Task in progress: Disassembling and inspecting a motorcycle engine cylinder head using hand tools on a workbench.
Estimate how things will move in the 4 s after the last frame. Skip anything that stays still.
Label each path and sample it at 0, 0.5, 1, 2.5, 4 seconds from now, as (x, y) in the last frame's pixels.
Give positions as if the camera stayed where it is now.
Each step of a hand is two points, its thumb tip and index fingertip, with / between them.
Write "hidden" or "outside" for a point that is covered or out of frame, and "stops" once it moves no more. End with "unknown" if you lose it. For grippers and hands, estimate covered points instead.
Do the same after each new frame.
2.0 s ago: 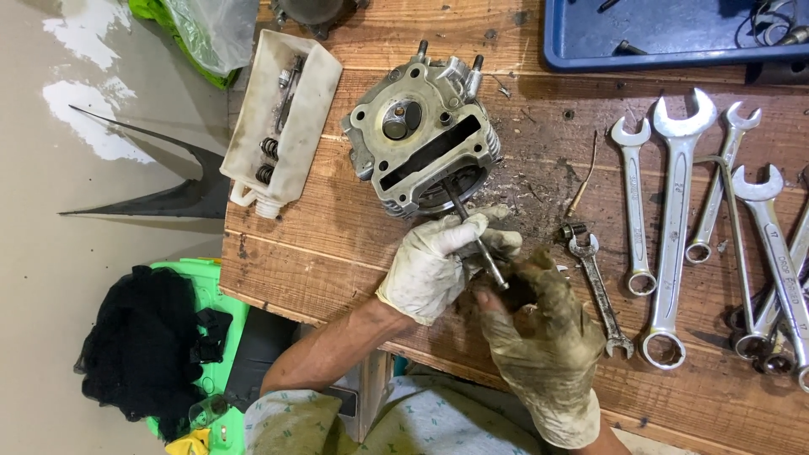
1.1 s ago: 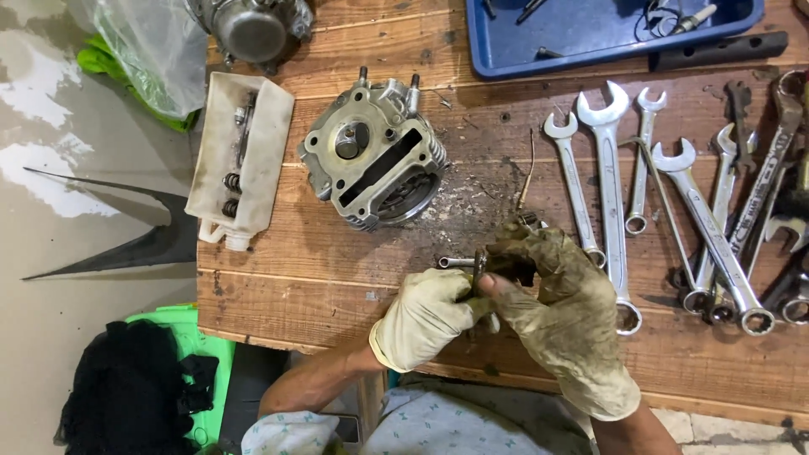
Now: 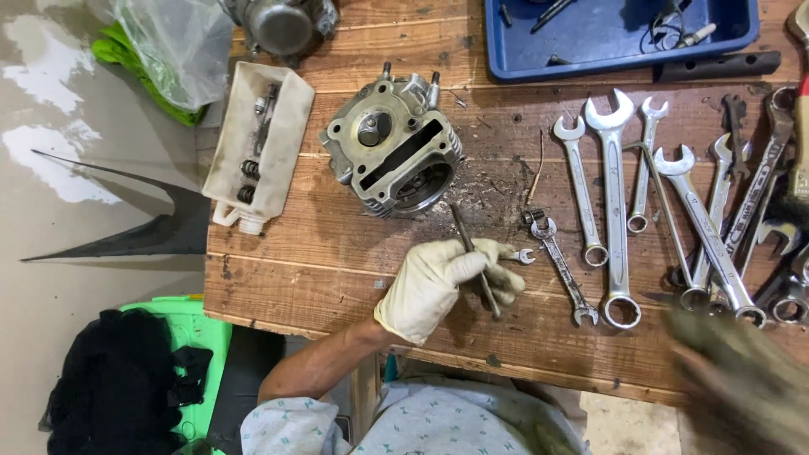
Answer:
long steel bolt: (475, 260) (448, 235) (450, 224) stops
left hand: (486, 254)/(505, 254) (456, 215)/(478, 224) (455, 203)/(478, 214) (453, 204)/(471, 208) (452, 199)/(470, 206)
right hand: (686, 366)/(677, 343) (472, 288)/(489, 271) (476, 271)/(479, 259) (463, 267)/(493, 247) (467, 263)/(490, 251)

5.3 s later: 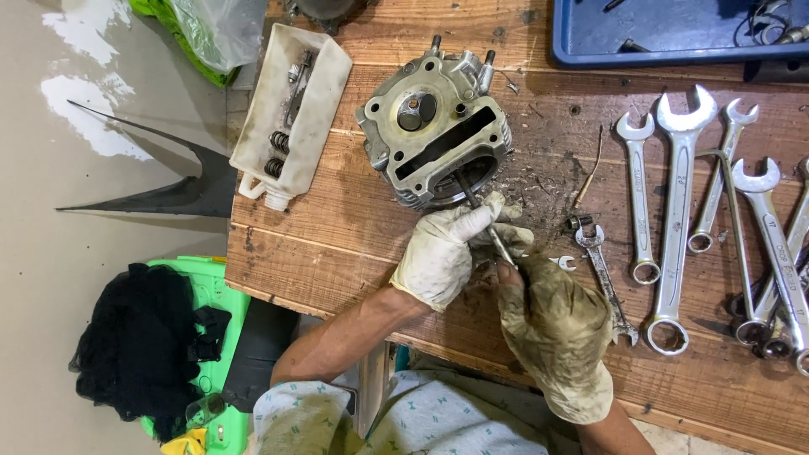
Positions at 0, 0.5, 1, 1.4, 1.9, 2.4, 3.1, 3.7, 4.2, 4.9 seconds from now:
right hand: (508, 266)/(524, 247) (495, 269)/(528, 258) (512, 266)/(521, 264) (503, 272)/(519, 255) (495, 268)/(528, 260) (504, 265)/(516, 254) (500, 263)/(518, 246) (498, 266)/(515, 254) (501, 260)/(519, 257) (497, 259)/(511, 255)

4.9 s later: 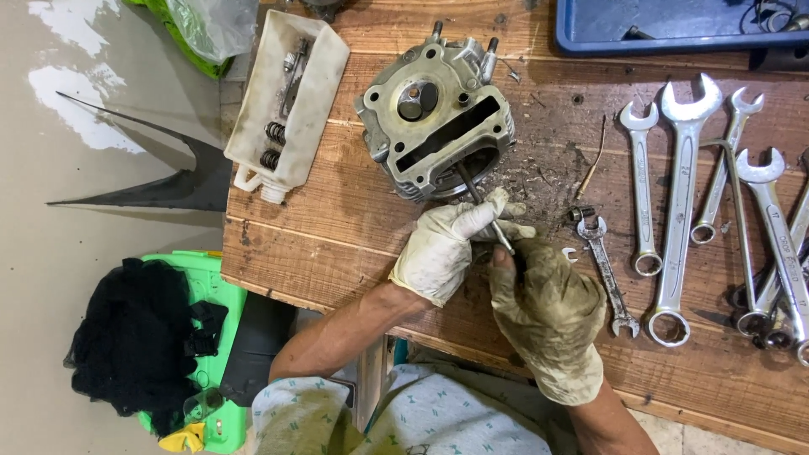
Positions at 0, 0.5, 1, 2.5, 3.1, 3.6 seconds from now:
left hand: (506, 197)/(517, 208) (507, 194)/(521, 210) (509, 194)/(520, 208) (505, 188)/(520, 206) (501, 191)/(517, 201) (456, 195)/(477, 196)

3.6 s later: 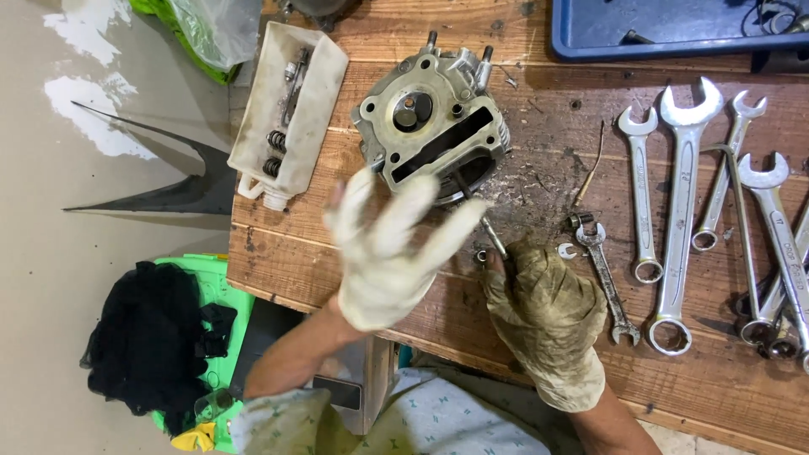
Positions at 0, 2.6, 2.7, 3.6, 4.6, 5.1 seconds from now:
aluminium cylinder head: (431, 128) (440, 125) (436, 124) (444, 121) (462, 111) (467, 112)
long steel bolt: (482, 216) (466, 212) (462, 215) (443, 219) (414, 219) (414, 219)
small combination wrench: (560, 252) (560, 252) (560, 252) (560, 252) (475, 262) (452, 256)
left hand: (449, 200)/(467, 201) (481, 134)/(480, 58) (429, 96)/(410, 38) (390, 121)/(365, 75) (362, 111)/(369, 65) (342, 214)/(370, 211)
right hand: (495, 251)/(514, 258) (487, 251)/(491, 269) (492, 255)/(475, 260) (433, 262)/(452, 295) (552, 250)/(556, 261) (526, 254)/(510, 246)

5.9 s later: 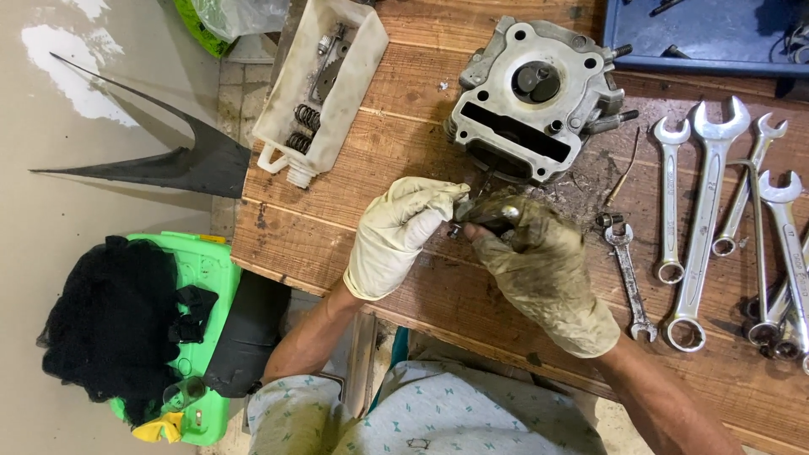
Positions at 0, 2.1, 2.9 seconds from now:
small combination wrench: (484, 220) (437, 238) (438, 235)
double open-end wrench: (629, 282) (585, 271) hidden
left hand: (447, 207)/(454, 195) (426, 226)/(445, 228) (443, 218)/(450, 216)
right hand: (481, 232)/(482, 215) (623, 271)/(602, 284) (503, 272)/(481, 269)

